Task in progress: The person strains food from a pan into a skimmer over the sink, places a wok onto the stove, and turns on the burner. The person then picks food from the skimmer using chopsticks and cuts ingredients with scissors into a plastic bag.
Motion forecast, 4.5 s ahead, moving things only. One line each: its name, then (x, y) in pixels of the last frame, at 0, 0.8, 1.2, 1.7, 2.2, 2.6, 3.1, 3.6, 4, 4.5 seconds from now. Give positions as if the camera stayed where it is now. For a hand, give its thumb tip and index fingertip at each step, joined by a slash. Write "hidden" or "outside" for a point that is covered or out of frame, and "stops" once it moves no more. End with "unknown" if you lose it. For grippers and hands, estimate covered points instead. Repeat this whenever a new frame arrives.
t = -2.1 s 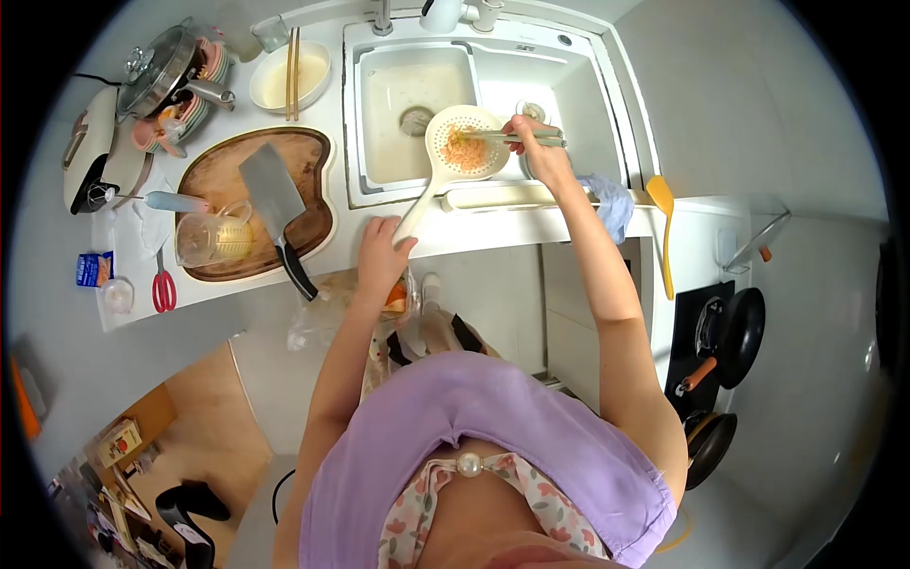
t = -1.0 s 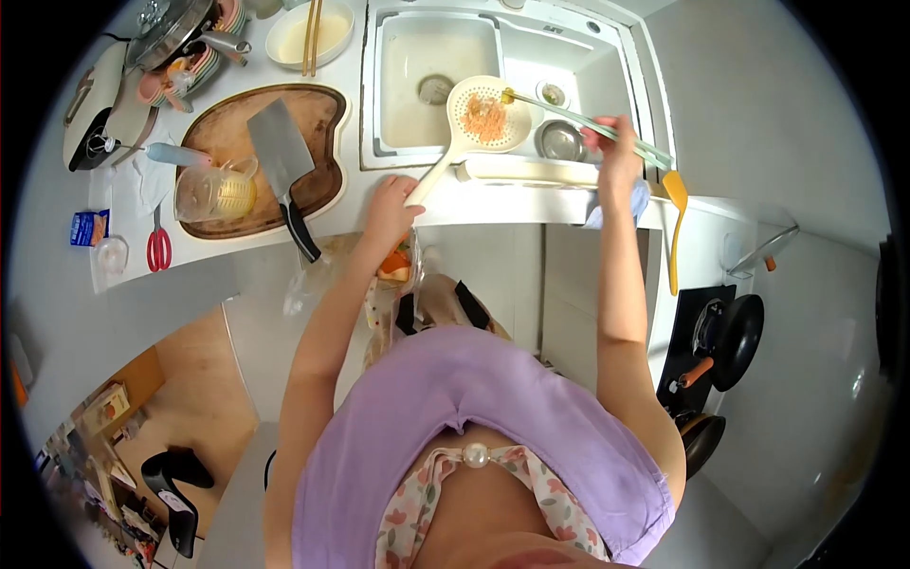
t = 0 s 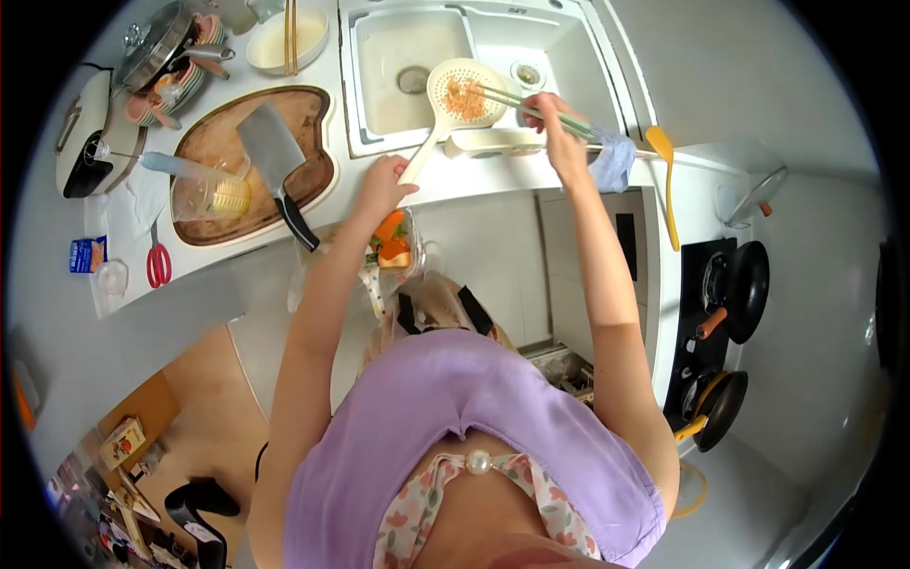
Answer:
pale green chopsticks: (540, 112) (546, 91) (509, 222) (499, 245) (480, 196) (559, 55) (508, 84) (531, 67) (531, 59) (537, 66)
left hand: (416, 190)/(408, 169) (416, 190)/(408, 169) (416, 191)/(408, 170) (417, 190)/(409, 169) (411, 186)/(406, 167) (415, 182)/(408, 165) (419, 176)/(413, 161) (420, 173)/(414, 158) stops
right hand: (542, 98)/(525, 107) (569, 82)/(545, 87) (526, 197)/(508, 219) (511, 218)/(495, 229) (410, 176)/(442, 179) (589, 25)/(555, 43) (515, 64)/(505, 84) (532, 52)/(523, 69) (535, 45)/(530, 61) (536, 50)/(534, 68)

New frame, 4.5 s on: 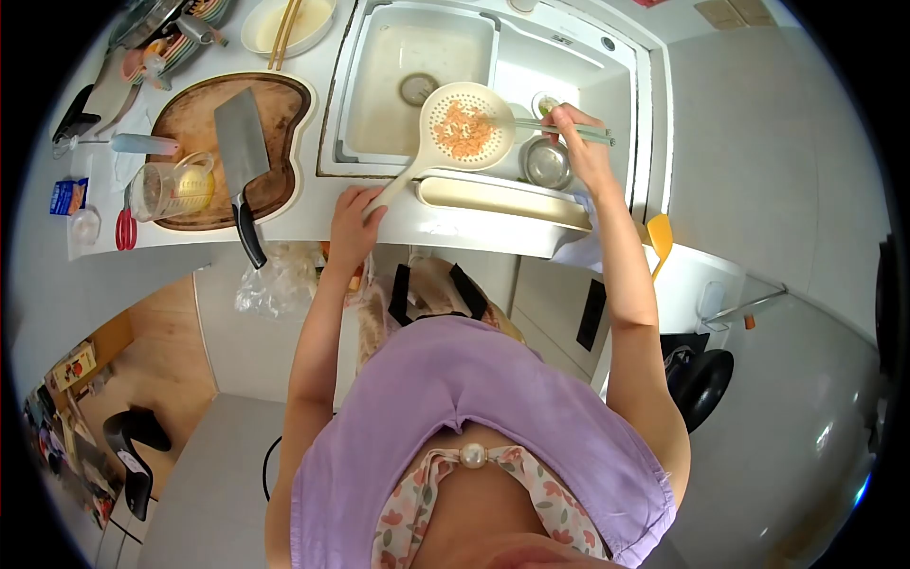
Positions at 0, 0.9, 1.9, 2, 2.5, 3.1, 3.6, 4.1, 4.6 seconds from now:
pale green chopsticks: (546, 128) (549, 120) (525, 110) (529, 117) (536, 154) (498, 117) (504, 124) (491, 114) (521, 110)
red-handled scissors: (127, 218) (127, 218) (124, 219) (131, 210) (133, 211) (148, 336) (357, 211) (373, 196) (380, 183)
left hand: (382, 208)/(379, 190) (383, 208)/(380, 189) (121, 247)/(115, 242) (125, 237)/(118, 232) (134, 232)/(126, 230) (168, 348)/(161, 348) (365, 245)/(337, 224) (381, 222)/(350, 207) (392, 212)/(359, 195)
right hand: (552, 110)/(543, 128) (551, 112)/(552, 124) (541, 94)/(542, 112) (540, 104)/(542, 123) (546, 147)/(547, 158) (487, 114)/(494, 116) (494, 122)/(498, 120) (475, 114)/(486, 119) (537, 86)/(531, 108)

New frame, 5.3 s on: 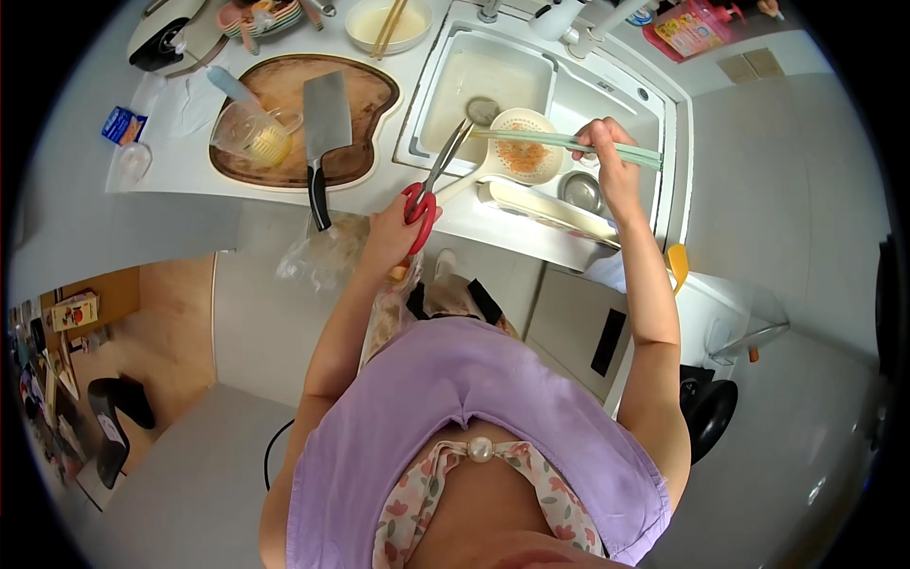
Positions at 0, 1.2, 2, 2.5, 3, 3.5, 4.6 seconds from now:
pale green chopsticks: (569, 142) (427, 249) (258, 96) (570, 122) (571, 142) (589, 143) (587, 149)
red-handled scissors: (429, 191) (350, 312) (329, 308) (360, 282) (419, 219) (421, 206) (425, 205)
left hand: (440, 212)/(415, 209) (356, 334)/(349, 331) (345, 345)/(319, 320) (373, 318)/(352, 290) (435, 248)/(410, 230) (437, 233)/(414, 216) (442, 234)/(417, 219)
right hand: (596, 124)/(581, 144) (432, 230)/(437, 244) (240, 77)/(258, 95) (576, 110)/(572, 123) (572, 136)/(572, 145) (589, 133)/(586, 147) (585, 140)/(585, 151)

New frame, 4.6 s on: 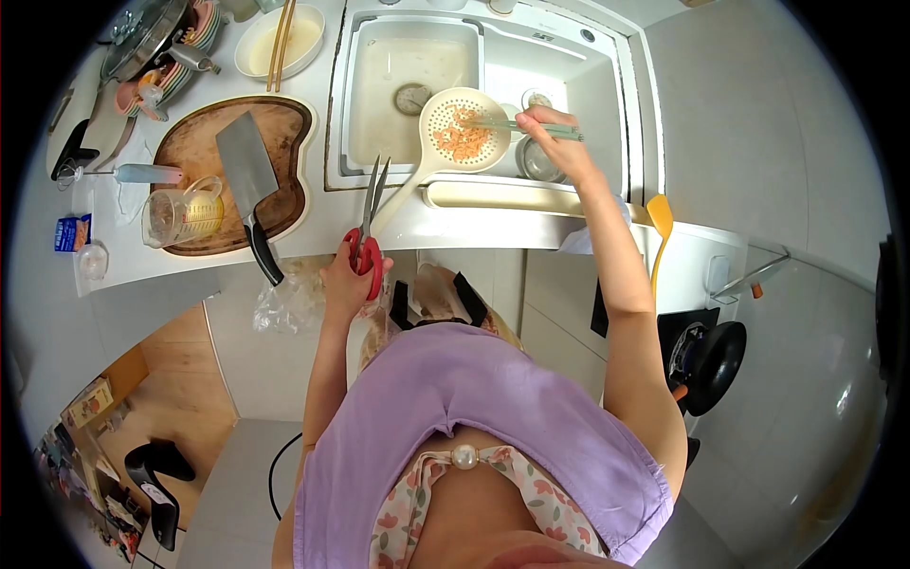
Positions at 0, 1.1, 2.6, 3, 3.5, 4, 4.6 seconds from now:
pale green chopsticks: (526, 127) (517, 130) (509, 132) (513, 128) (527, 123) (444, 156) (373, 214)
red-handled scissors: (365, 233) (363, 233) (360, 233) (360, 234) (380, 240) (328, 300) (289, 357)
left hand: (391, 259)/(363, 248) (388, 260)/(361, 250) (379, 261)/(356, 251) (381, 259)/(356, 247) (351, 261)/(387, 277) (314, 327)/(349, 335) (282, 381)/(317, 375)
right hand: (520, 117)/(525, 128) (513, 131)/(518, 128) (501, 133)/(507, 131) (519, 113)/(521, 129) (572, 106)/(564, 118) (484, 124)/(479, 141) (414, 177)/(407, 195)

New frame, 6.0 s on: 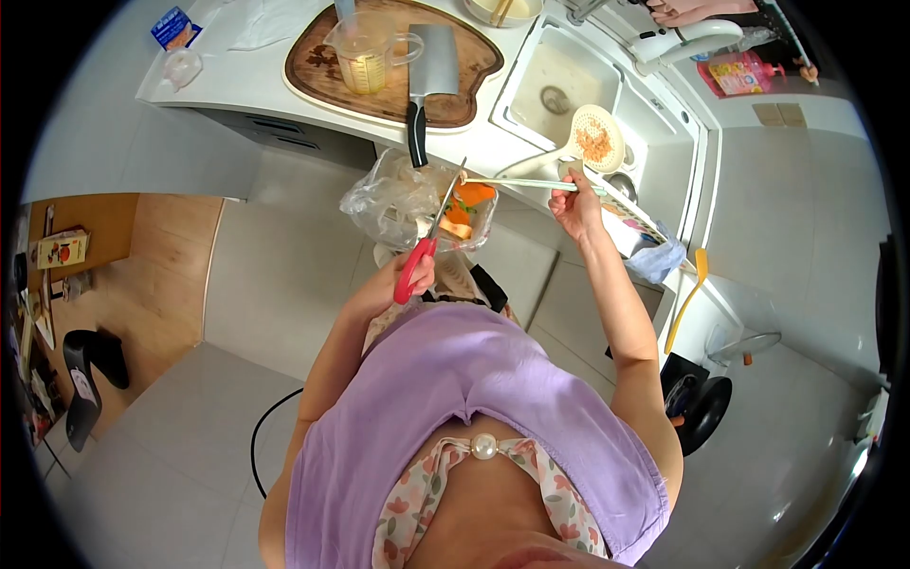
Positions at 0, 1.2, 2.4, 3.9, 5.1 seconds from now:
pale green chopsticks: (529, 184) outside (668, 157) (664, 173) (592, 212)
red-handled scissors: (431, 238) (401, 242) (527, 159) (536, 160) (459, 159)
left hand: (433, 259)/(423, 277) (410, 271)/(405, 261) (527, 183)/(521, 162) (544, 185)/(525, 168) (477, 197)/(470, 155)
right hand: (573, 169)/(565, 180) outside (677, 147)/(665, 156) (677, 166)/(663, 174) (602, 213)/(592, 221)

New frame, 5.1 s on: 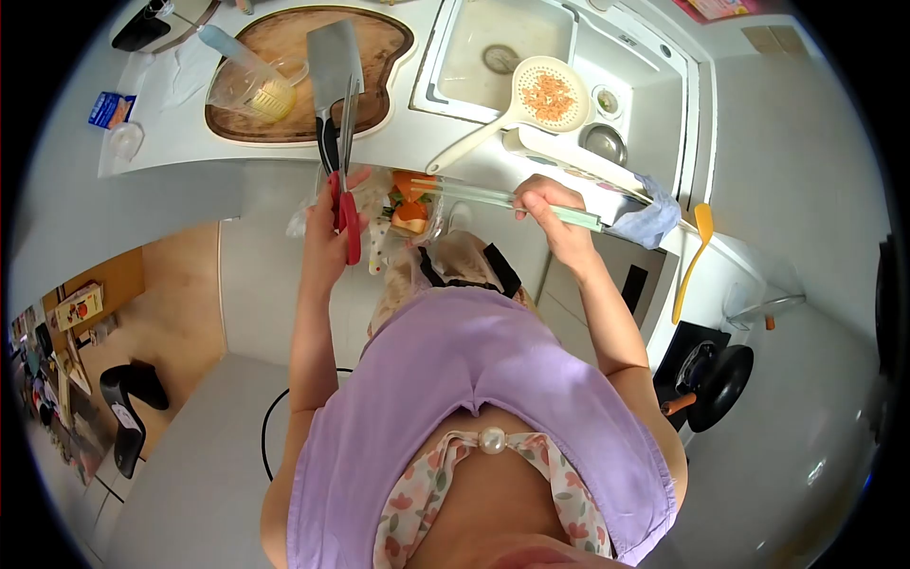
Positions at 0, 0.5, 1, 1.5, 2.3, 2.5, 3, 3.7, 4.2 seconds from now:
pale green chopsticks: (509, 201) (616, 191) (637, 134) (634, 127) (633, 123) (634, 122) (629, 124) (637, 130) (480, 223)
red-handled scissors: (343, 181) (373, 166) (469, 130) (471, 131) (467, 132) (466, 132) (466, 131) (459, 131) (368, 140)
left hand: (371, 215)/(357, 171) (393, 202)/(385, 164) (480, 158)/(456, 137) (483, 157)/(460, 136) (477, 155)/(458, 137) (475, 157)/(457, 139) (479, 158)/(456, 137) (468, 156)/(451, 134) (384, 177)/(382, 147)
right hand: (519, 201)/(513, 211) (645, 185)/(617, 193) (649, 129)/(638, 139) (648, 120)/(635, 131) (639, 115)/(633, 125) (642, 114)/(634, 123) (629, 116)/(626, 123) (671, 133)/(659, 138) (483, 231)/(484, 233)

